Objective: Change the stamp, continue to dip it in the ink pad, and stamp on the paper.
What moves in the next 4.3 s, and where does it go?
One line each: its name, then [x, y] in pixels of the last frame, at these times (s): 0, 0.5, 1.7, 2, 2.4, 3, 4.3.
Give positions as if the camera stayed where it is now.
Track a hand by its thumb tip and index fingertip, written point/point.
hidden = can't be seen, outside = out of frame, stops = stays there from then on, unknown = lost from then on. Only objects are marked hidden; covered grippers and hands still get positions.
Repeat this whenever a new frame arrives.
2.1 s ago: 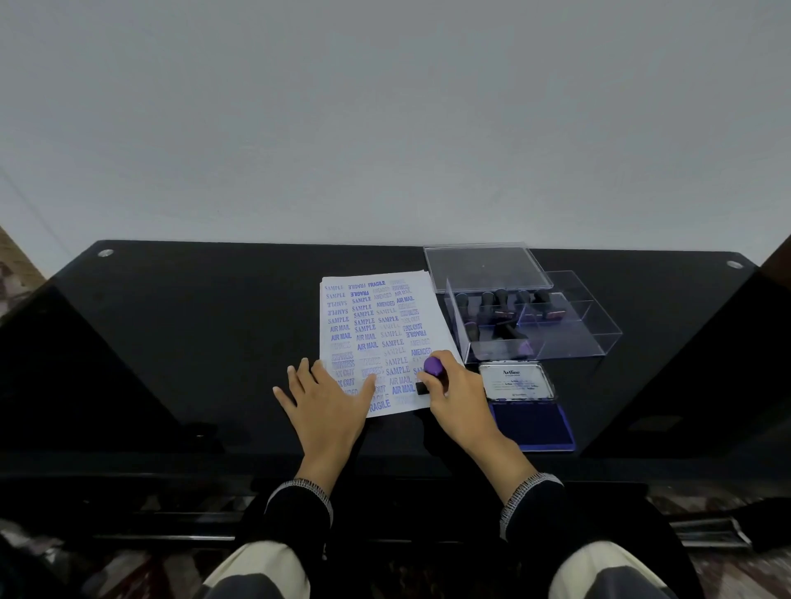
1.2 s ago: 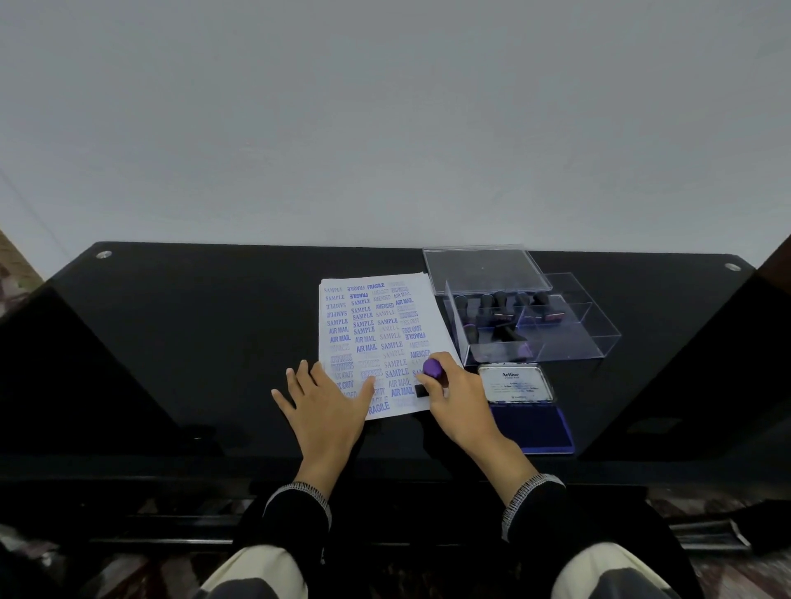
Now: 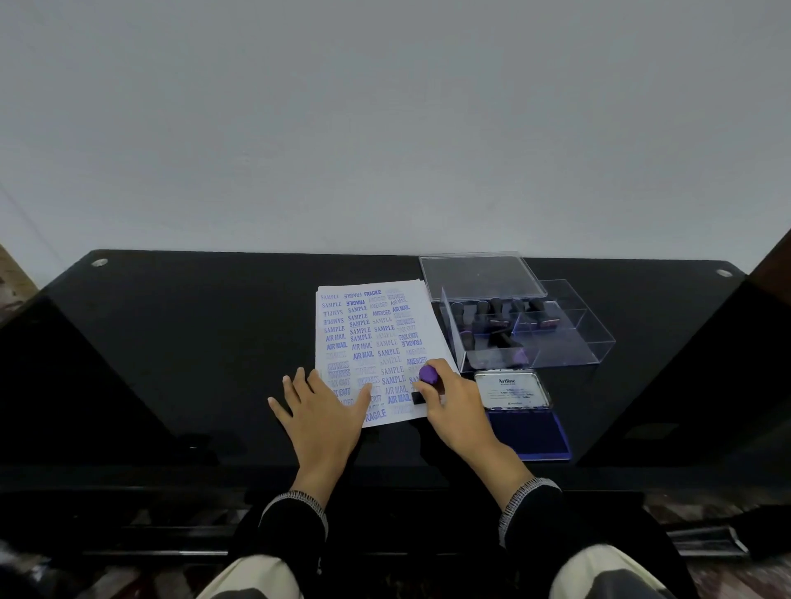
rubber stamp with purple knob: [426, 384] [427, 387] [457, 368] [461, 366] [480, 344] [506, 325] [488, 345]
left hand: [369, 384]/[311, 374] [369, 385]/[311, 375] [369, 384]/[312, 375] [368, 383]/[311, 374] [368, 382]/[308, 369] [375, 387]/[353, 366] [373, 389]/[354, 371]
right hand: [418, 379]/[422, 377] [420, 384]/[423, 376] [460, 357]/[454, 356] [471, 353]/[463, 352] [480, 335]/[481, 326] [497, 321]/[502, 314] [490, 342]/[497, 335]

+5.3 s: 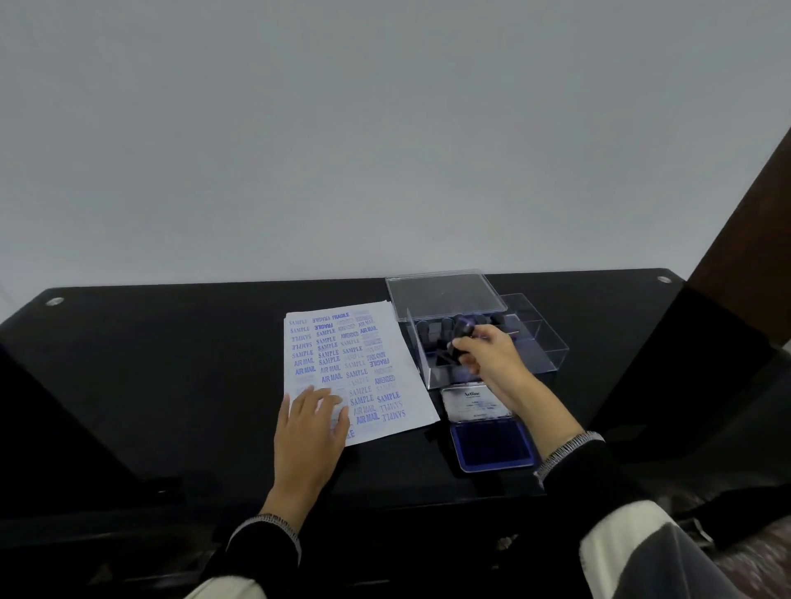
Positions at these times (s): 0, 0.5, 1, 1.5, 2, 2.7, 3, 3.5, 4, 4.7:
rubber stamp with purple knob: [461, 336] [510, 403] [504, 412] [496, 415] [496, 417] [493, 415] stops
left hand: [342, 409]/[338, 406] [470, 467]/[452, 409] [468, 466]/[454, 409] [468, 467]/[452, 409] [468, 467]/[452, 409] [468, 467]/[452, 410] [468, 466]/[452, 408] [332, 401]/[343, 389] [313, 408]/[273, 389] [315, 409]/[278, 388]
right hand: [455, 344]/[458, 334] [494, 393]/[504, 396] [484, 407]/[496, 402] [480, 415]/[489, 409] stops

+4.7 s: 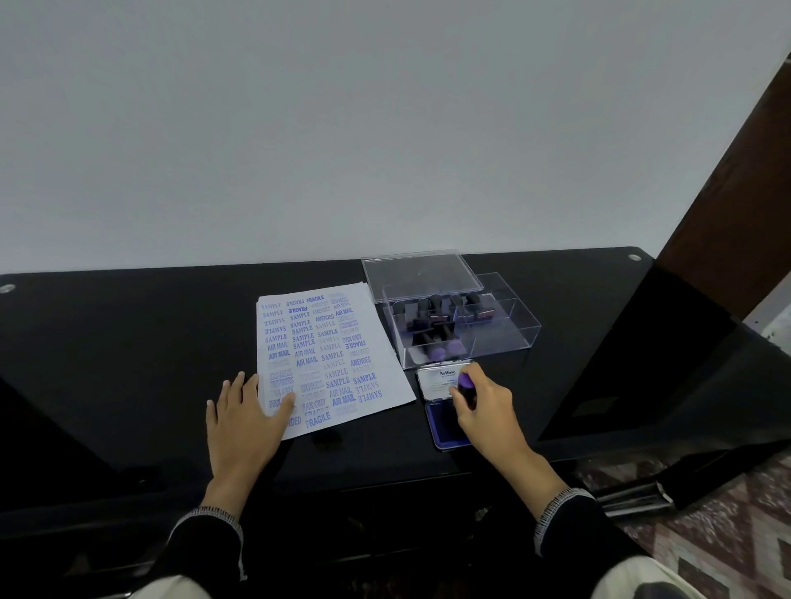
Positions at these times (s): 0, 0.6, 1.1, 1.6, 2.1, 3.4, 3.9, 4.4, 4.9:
rubber stamp with purple knob: [466, 389] [468, 390] [457, 384] [380, 379] [374, 386] [403, 373] [409, 364] [380, 359] [390, 364]
left hand: [289, 392]/[250, 373] [290, 393]/[251, 374] [290, 392]/[251, 374] [288, 389]/[249, 371] [288, 389]/[250, 371] [288, 389]/[250, 372] [289, 390]/[252, 372] [278, 371]/[265, 383] [268, 383]/[264, 385]
right hand: [454, 392]/[458, 384] [453, 392]/[458, 383] [442, 384]/[450, 378] [370, 374]/[379, 375] [363, 385]/[373, 383] [408, 358]/[404, 365] [413, 354]/[410, 355] [377, 356]/[376, 349] [386, 356]/[387, 356]

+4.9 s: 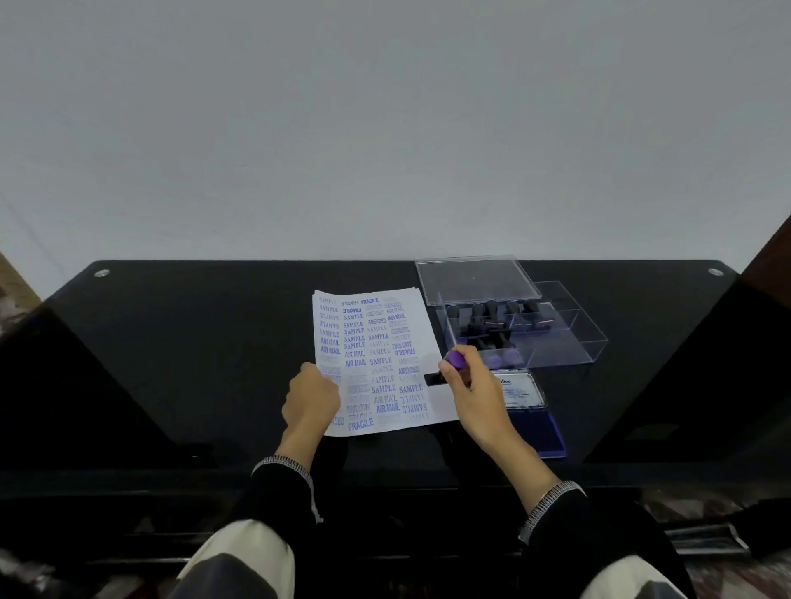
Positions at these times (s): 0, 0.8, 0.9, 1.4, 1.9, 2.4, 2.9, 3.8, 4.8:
rubber stamp with purple knob: [447, 368] [551, 406] [549, 408] [533, 409] [527, 403] [524, 399] [524, 398] [439, 317] [424, 318]
stack of stamped white paper: [377, 359] [380, 409] stops
left hand: [325, 376]/[320, 378] [421, 411]/[407, 377] [421, 411]/[404, 376] [356, 376]/[349, 363] [349, 377]/[317, 361] [352, 379]/[319, 364] [353, 377]/[325, 361] [381, 373]/[368, 350] [381, 372]/[368, 349]
right hand: [443, 360]/[444, 359] [537, 395]/[534, 389] [538, 400]/[535, 395] [521, 407]/[521, 393] [520, 403]/[518, 387] [518, 401]/[516, 384] [518, 401]/[515, 383] [435, 309]/[436, 300] [416, 313]/[424, 305]

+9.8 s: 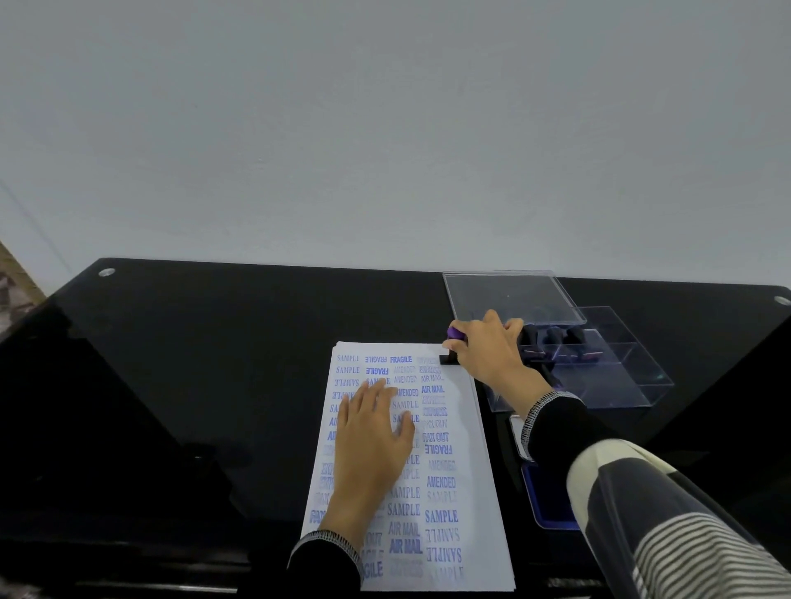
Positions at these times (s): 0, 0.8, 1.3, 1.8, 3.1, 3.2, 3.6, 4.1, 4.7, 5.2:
rubber stamp with purple knob: [452, 345] [453, 345] [453, 348] [452, 345] [467, 329] [479, 322] [490, 320] [474, 340] [505, 329] [575, 351]
right hand: [451, 334]/[451, 332] [453, 336]/[452, 333] [452, 339]/[452, 332] [452, 335]/[452, 333] [464, 324]/[465, 316] [477, 317]/[478, 312] [501, 313]/[501, 305] [472, 331]/[480, 340] [511, 322]/[511, 314] [572, 349]/[570, 337]

